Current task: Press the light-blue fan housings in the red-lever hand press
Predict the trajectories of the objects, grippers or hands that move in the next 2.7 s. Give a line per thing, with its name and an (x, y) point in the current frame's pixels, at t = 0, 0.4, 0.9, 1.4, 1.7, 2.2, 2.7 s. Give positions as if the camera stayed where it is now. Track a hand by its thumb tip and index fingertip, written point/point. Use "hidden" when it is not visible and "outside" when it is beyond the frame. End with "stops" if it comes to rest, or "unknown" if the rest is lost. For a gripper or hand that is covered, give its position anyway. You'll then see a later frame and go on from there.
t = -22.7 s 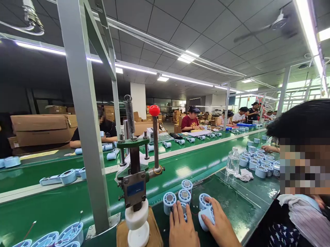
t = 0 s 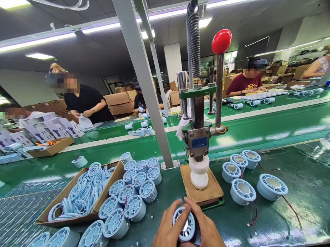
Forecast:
light-blue fan housing: (184, 224) (182, 225) (183, 223) (178, 199) (198, 179) stops
left hand: (189, 235)/(190, 210) (187, 239)/(179, 204) unknown
right hand: (182, 243)/(182, 202) (184, 241)/(182, 202) (190, 233)/(181, 202) (214, 58)/(213, 29) (211, 27)/(200, 46) (212, 32)/(200, 46) (208, 36)/(195, 42)

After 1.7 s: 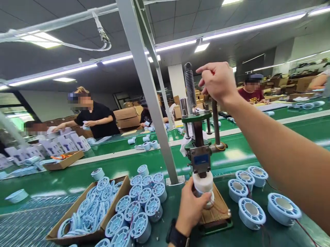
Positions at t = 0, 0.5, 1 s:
left hand: (209, 195)/(202, 178) (170, 181)/(169, 167) (153, 159)/(151, 157)

